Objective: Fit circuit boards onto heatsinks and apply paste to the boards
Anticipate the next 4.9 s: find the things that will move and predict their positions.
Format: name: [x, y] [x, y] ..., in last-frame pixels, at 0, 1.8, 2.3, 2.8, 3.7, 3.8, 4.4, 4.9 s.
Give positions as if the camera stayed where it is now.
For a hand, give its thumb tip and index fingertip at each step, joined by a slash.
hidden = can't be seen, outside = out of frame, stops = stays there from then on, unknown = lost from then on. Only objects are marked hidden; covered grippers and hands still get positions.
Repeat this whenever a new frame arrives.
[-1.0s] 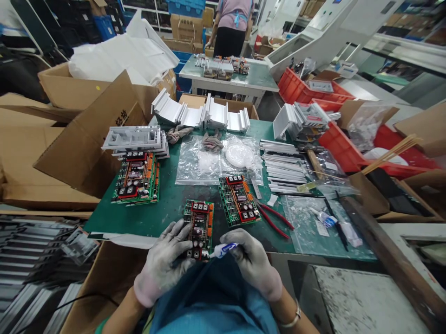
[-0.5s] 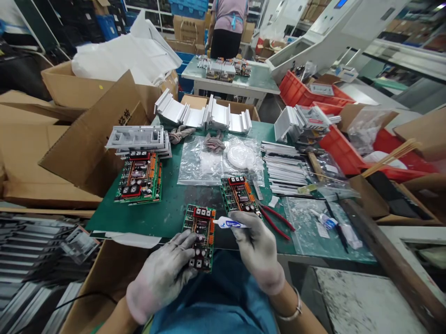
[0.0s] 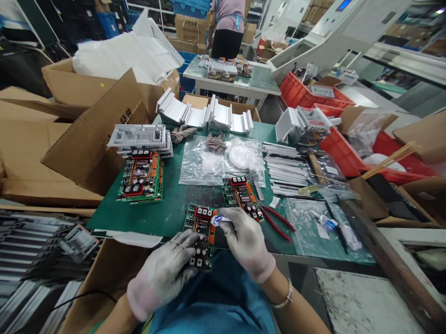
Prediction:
green and red circuit board: [200, 237] [188, 180] stops
green and red circuit board: [242, 198] [244, 201] [247, 207] [232, 270] [225, 271] [220, 260] [208, 239] [208, 239]
blue and white paste tube: [220, 220] [300, 232] [295, 241] [289, 252] [266, 252] [267, 234] [228, 233] [223, 233]
left hand: [192, 260]/[198, 256] [234, 184]/[232, 176] [231, 182]/[233, 180] [220, 256]/[229, 249] [216, 252]/[222, 245] [211, 237]/[216, 230] [213, 249]/[212, 221] [214, 248]/[211, 219]
right hand: [224, 220]/[216, 216] [308, 241]/[315, 227] unknown

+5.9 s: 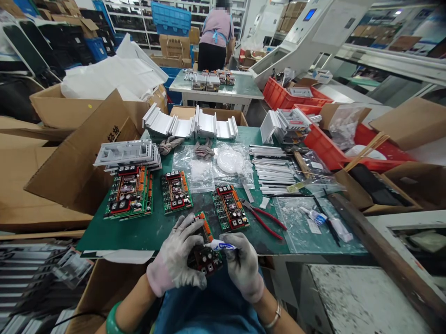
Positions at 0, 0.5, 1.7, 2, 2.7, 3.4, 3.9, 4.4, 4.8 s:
green and red circuit board: [202, 247] [200, 247] [201, 249] [201, 248] [200, 248] [176, 190] [174, 187] stops
green and red circuit board: [230, 208] [230, 208] [230, 208] [230, 208] [230, 208] [230, 208] [228, 208] [220, 245] [220, 247]
blue and white paste tube: [222, 245] [243, 254] [233, 264] [228, 230] [215, 224] [261, 229] [269, 231] [263, 238] [264, 228]
left hand: [207, 294]/[203, 241] [201, 273]/[206, 251] [198, 274]/[198, 264] [197, 275]/[199, 266] [194, 274]/[196, 265] [172, 208]/[173, 205] [235, 226]/[229, 222] [216, 259]/[216, 247] [213, 224]/[218, 220]
right hand: [228, 249]/[222, 241] [252, 254]/[245, 247] [242, 257]/[233, 253] [234, 232]/[230, 225] [217, 223]/[212, 220] [266, 228]/[265, 226] [279, 233]/[277, 222] [281, 234]/[271, 229] [269, 232]/[267, 225]

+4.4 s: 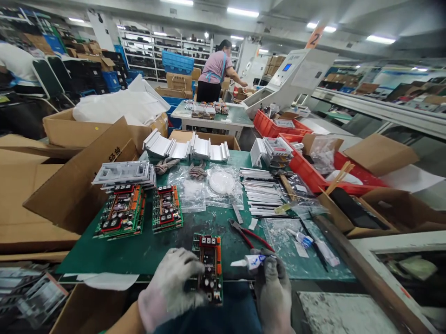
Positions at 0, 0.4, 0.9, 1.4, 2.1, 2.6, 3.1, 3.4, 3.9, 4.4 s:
green and red circuit board: [208, 267] [209, 270] [201, 297] [199, 297] [198, 269] [198, 269] [198, 269] [198, 267] [199, 266] [197, 264]
blue and white paste tube: [252, 262] [251, 250] [234, 270] [231, 272] [219, 263] [211, 262] [214, 262] [225, 272] [218, 269] [238, 280]
left hand: [204, 284]/[204, 270] [202, 245]/[208, 241] [196, 275]/[206, 273] [196, 279]/[206, 277] [197, 252]/[196, 237] [203, 276]/[201, 253] [203, 276]/[200, 250] [202, 308]/[205, 257] [202, 323]/[203, 263] [197, 300]/[200, 270]
right hand: [267, 256]/[260, 252] [256, 254]/[254, 247] [243, 276]/[237, 267] [241, 279]/[234, 268] [226, 269]/[222, 261] [215, 263]/[210, 259] [222, 266]/[217, 259] [232, 276]/[227, 269] [223, 272]/[219, 266] [246, 282]/[239, 274]

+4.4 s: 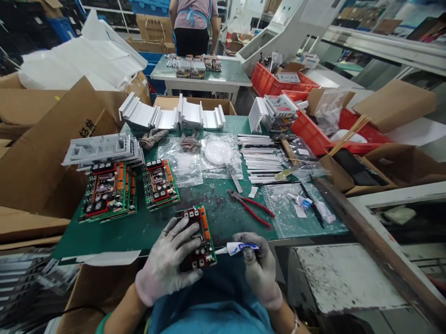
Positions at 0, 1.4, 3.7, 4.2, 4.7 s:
green and red circuit board: [196, 238] [192, 242] [197, 220] stops
blue and white paste tube: [238, 248] [216, 218] [301, 217] [301, 224] [301, 224]
white paste tube: [324, 211] [324, 211] [324, 211] [330, 206] [343, 205]
left hand: [200, 268]/[200, 243] [186, 268]/[191, 260] [198, 250]/[197, 234] unknown
right hand: [247, 249]/[240, 242] [220, 218]/[216, 214] [312, 214]/[312, 211] [330, 208]/[323, 200] [344, 209]/[341, 211]

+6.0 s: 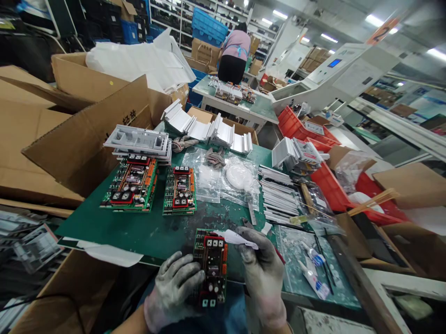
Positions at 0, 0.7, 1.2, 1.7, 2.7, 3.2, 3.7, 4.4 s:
green and red circuit board: [210, 267] [210, 267] [211, 267] [211, 256] [212, 265] stops
white paste tube: [238, 238] [235, 240] [242, 263] [203, 270] [228, 301] [248, 333] outside [265, 264]
left hand: [208, 306]/[203, 275] [207, 302]/[203, 276] [208, 306]/[203, 275] [208, 301]/[204, 271] [210, 304]/[205, 274] [213, 305]/[206, 272] [210, 298]/[206, 273] [212, 303]/[218, 288]
right hand: [241, 242]/[239, 237] [237, 239]/[235, 236] [245, 271]/[244, 267] [206, 283]/[196, 281] [237, 308]/[232, 300] outside/[251, 332] outside [270, 270]/[268, 263]

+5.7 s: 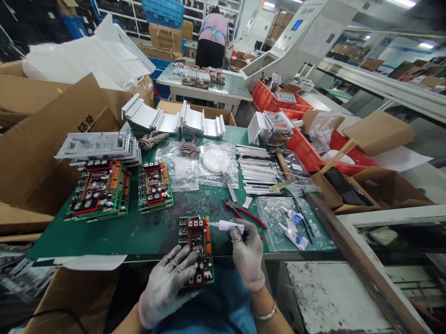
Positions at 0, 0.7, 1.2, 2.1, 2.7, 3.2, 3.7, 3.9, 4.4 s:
green and red circuit board: [155, 186] [155, 186] [155, 186] [155, 186] [155, 186] [153, 188] [192, 254] [195, 257] [197, 256]
green and red circuit board: [197, 250] [196, 249] [196, 250] [196, 251] [192, 195] [187, 188] stops
white paste tube: [229, 226] [232, 235] [232, 244] [236, 258] [244, 241] [240, 234] [241, 234] [229, 223] [205, 226]
left hand: [199, 282]/[198, 268] [198, 282]/[201, 270] [198, 282]/[197, 270] [198, 282]/[197, 270] [195, 219]/[197, 209] [159, 205]/[159, 192] [190, 291]/[200, 281] [200, 292]/[195, 267] [198, 285]/[192, 258]
right hand: [232, 225]/[232, 224] [236, 235]/[236, 233] [237, 246]/[235, 243] [239, 258]/[238, 256] [247, 243]/[247, 239] [245, 236]/[247, 230] [254, 231]/[247, 227] [229, 225]/[231, 221] [208, 227]/[205, 223]

